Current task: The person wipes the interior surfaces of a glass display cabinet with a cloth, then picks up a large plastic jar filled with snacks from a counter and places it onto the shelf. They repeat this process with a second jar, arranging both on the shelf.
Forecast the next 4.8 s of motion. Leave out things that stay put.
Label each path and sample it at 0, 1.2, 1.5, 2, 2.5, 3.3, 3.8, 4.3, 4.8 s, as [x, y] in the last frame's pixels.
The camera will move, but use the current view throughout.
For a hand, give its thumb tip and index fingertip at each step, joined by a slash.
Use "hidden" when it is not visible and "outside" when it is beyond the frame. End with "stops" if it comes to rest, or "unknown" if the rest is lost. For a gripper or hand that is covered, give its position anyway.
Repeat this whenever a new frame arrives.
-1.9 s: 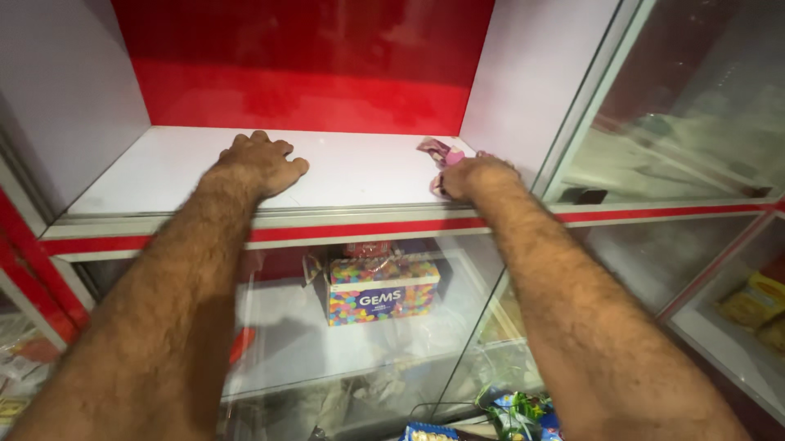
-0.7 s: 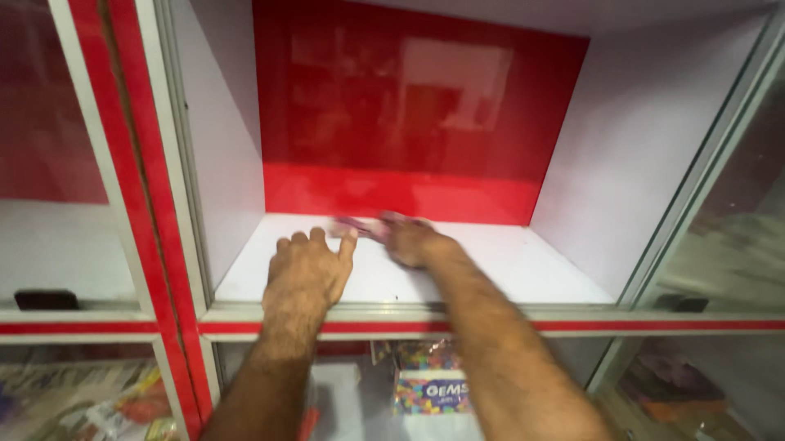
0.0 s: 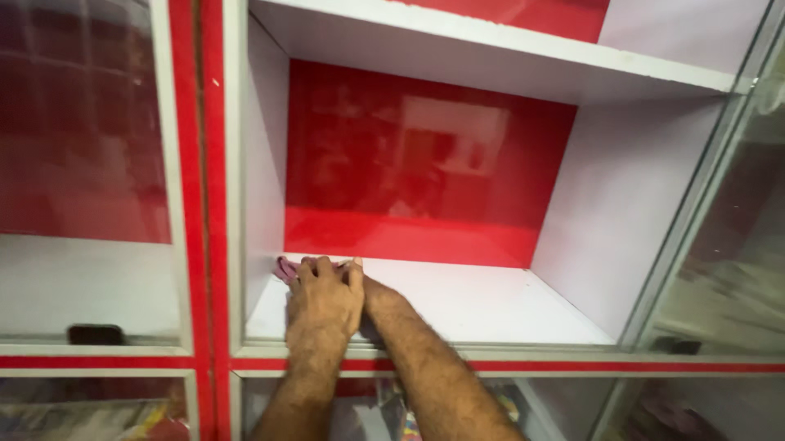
pink patterned cloth: [292, 269] [384, 282] [364, 278] [346, 270] [361, 213] [333, 208] [317, 130] [338, 147] [318, 154]
left hand: [356, 262]/[321, 263] [351, 268]/[331, 273] [338, 265]/[321, 262] [340, 283]/[317, 252] [352, 203]/[321, 196] [341, 208]/[321, 189] [340, 218]/[318, 192] [334, 216]/[319, 189] [330, 218]/[309, 185]
right hand: [350, 264]/[348, 242] [349, 301]/[351, 297] [339, 302]/[333, 287] [359, 280]/[354, 261] [370, 222]/[363, 198] [352, 258]/[337, 242] [317, 192]/[311, 163] [350, 173]/[333, 144] [343, 181]/[333, 157]

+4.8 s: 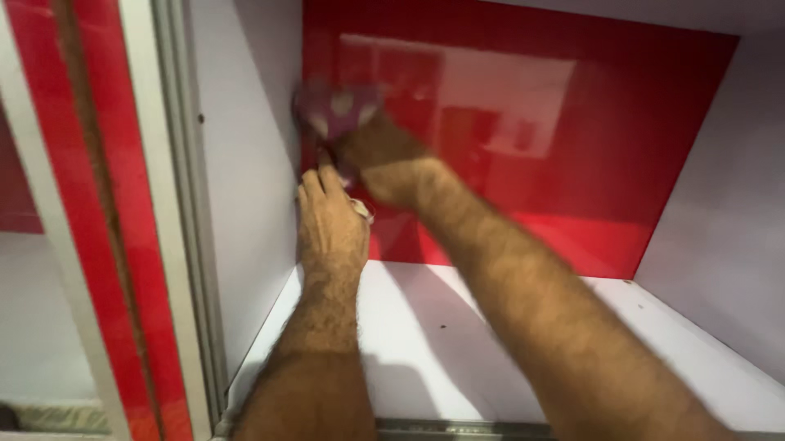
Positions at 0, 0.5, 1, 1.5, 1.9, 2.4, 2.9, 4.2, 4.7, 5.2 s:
pink patterned cloth: [336, 110] [363, 125] [458, 107] [507, 68] [541, 33] [641, 75] [523, 48] [654, 84] [602, 262] [557, 171]
left hand: [351, 207]/[321, 156] [350, 204]/[329, 180] [387, 190]/[349, 142] [438, 137]/[395, 90] [420, 116]/[390, 75] [413, 143]/[391, 92] [426, 144]/[393, 87] [425, 141]/[393, 88] [420, 141]/[389, 85] [415, 135]/[393, 89]
right hand: [372, 152]/[358, 116] [397, 160]/[387, 148] [431, 174]/[435, 122] [483, 115]/[497, 75] [479, 74]/[495, 46] [566, 60]/[606, 48] [512, 80]/[522, 52] [589, 127]/[631, 62] [529, 229]/[552, 218] [567, 159]/[570, 152]

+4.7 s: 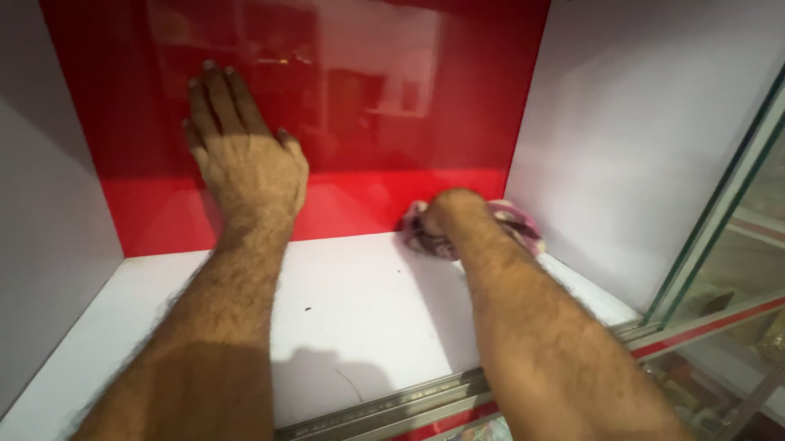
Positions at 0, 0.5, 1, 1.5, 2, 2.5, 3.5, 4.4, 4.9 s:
pink patterned cloth: [485, 228] [431, 148] [299, 239] [424, 116] [162, 40] [253, 248] [472, 224] [280, 309] [265, 327]
left hand: [281, 135]/[224, 73] [272, 130]/[230, 77] [272, 130]/[232, 82] [274, 132]/[229, 91] [129, 66]/[84, 54] [207, 112]/[203, 141] [266, 285]/[225, 277] [218, 313]/[172, 303] [228, 314]/[194, 328]
right hand: [417, 208]/[436, 193] [438, 136]/[440, 128] [306, 227]/[290, 194] [427, 123]/[468, 107] [167, 15]/[172, 17] [261, 245]/[256, 247] [460, 242]/[471, 237] [298, 313]/[311, 300] [285, 349]/[291, 332]

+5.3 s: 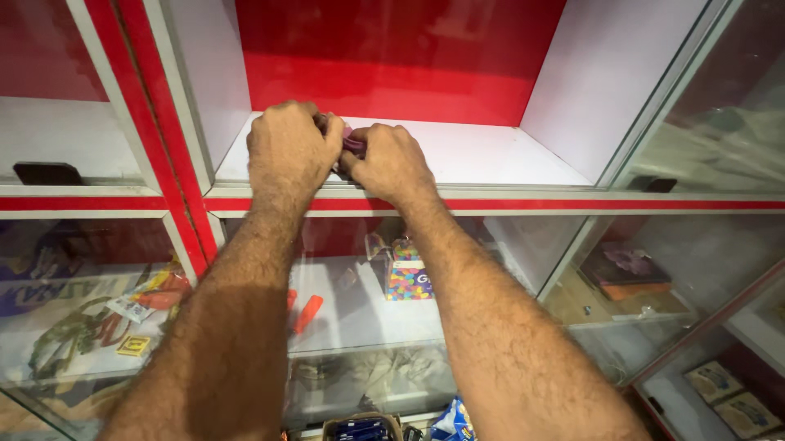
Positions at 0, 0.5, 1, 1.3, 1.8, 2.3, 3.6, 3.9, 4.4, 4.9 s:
pink patterned cloth: [351, 145] [354, 150] [348, 149] [348, 148] [349, 147] [342, 147] [328, 187] [326, 187] [572, 160] [454, 141]
left hand: [333, 118]/[316, 127] [327, 122]/[306, 138] [320, 126]/[300, 140] [326, 126]/[303, 139] [328, 124]/[305, 137] [339, 136]/[308, 85] [320, 124]/[252, 63] [316, 126]/[252, 68] [332, 138]/[301, 127] [444, 138]/[417, 112]
right hand: [341, 154]/[348, 145] [339, 162]/[351, 147] [337, 165]/[350, 155] [339, 164]/[349, 154] [336, 176]/[352, 152] [354, 158]/[362, 128] [271, 171]/[266, 169] [292, 172]/[293, 182] [460, 166]/[485, 149] [446, 164]/[445, 162]

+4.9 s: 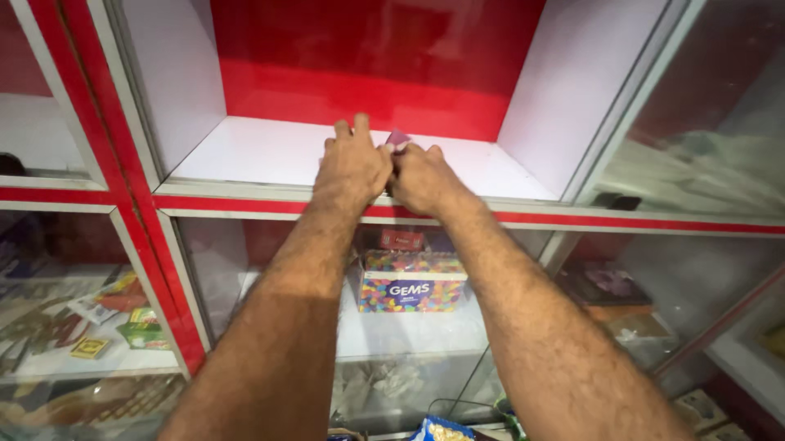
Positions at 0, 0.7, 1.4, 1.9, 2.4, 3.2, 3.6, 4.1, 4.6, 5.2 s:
pink patterned cloth: [396, 145] [401, 122] [473, 133] [474, 152] [484, 143] [406, 154] [507, 139] [405, 120] [474, 126] [477, 130]
left hand: [383, 141]/[358, 114] [396, 140]/[380, 121] [408, 154]/[388, 138] [383, 134]/[359, 146] [403, 121]/[382, 124] [400, 110]/[371, 95] [397, 133]/[364, 116] [395, 135]/[364, 132] [393, 135]/[367, 143] [386, 137]/[365, 147]
right hand: [386, 168]/[388, 166] [397, 145]/[397, 138] [476, 149]/[484, 148] [478, 162]/[485, 162] [476, 141]/[478, 140] [429, 157]/[432, 166] [476, 142]/[484, 140] [408, 146]/[410, 136] [476, 149]/[485, 142] [479, 147]/[479, 133]

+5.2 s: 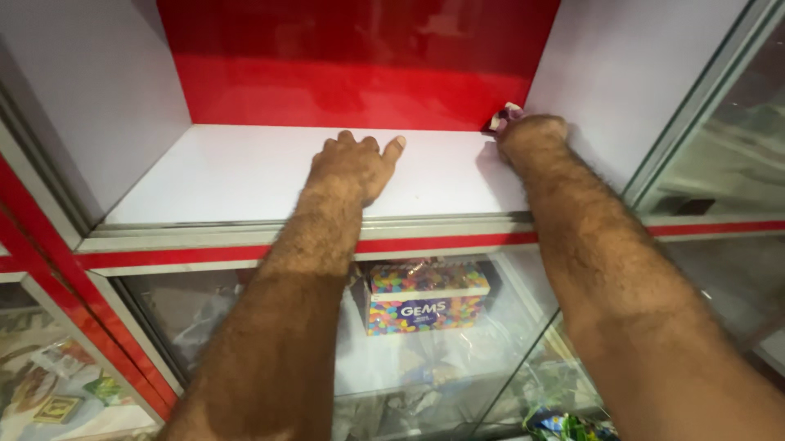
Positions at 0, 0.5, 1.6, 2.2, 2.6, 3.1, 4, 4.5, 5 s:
pink patterned cloth: [505, 120] hidden outside [174, 86] [105, 169] [270, 141] [506, 117] [542, 140] [634, 174]
left hand: [397, 140]/[370, 151] [395, 147]/[354, 159] [240, 116]/[188, 75] [162, 71]/[65, 14] [164, 84]/[73, 26] [214, 104]/[176, 85] [394, 160]/[368, 142] [386, 157]/[368, 141] [379, 159]/[348, 151]
right hand: [508, 142]/[507, 123] [535, 172]/[541, 157] [389, 103]/[383, 88] [154, 143]/[154, 129] [176, 151]/[165, 125] [303, 163]/[292, 152] [509, 144]/[512, 139] [554, 157]/[559, 158] [497, 173]/[507, 169]

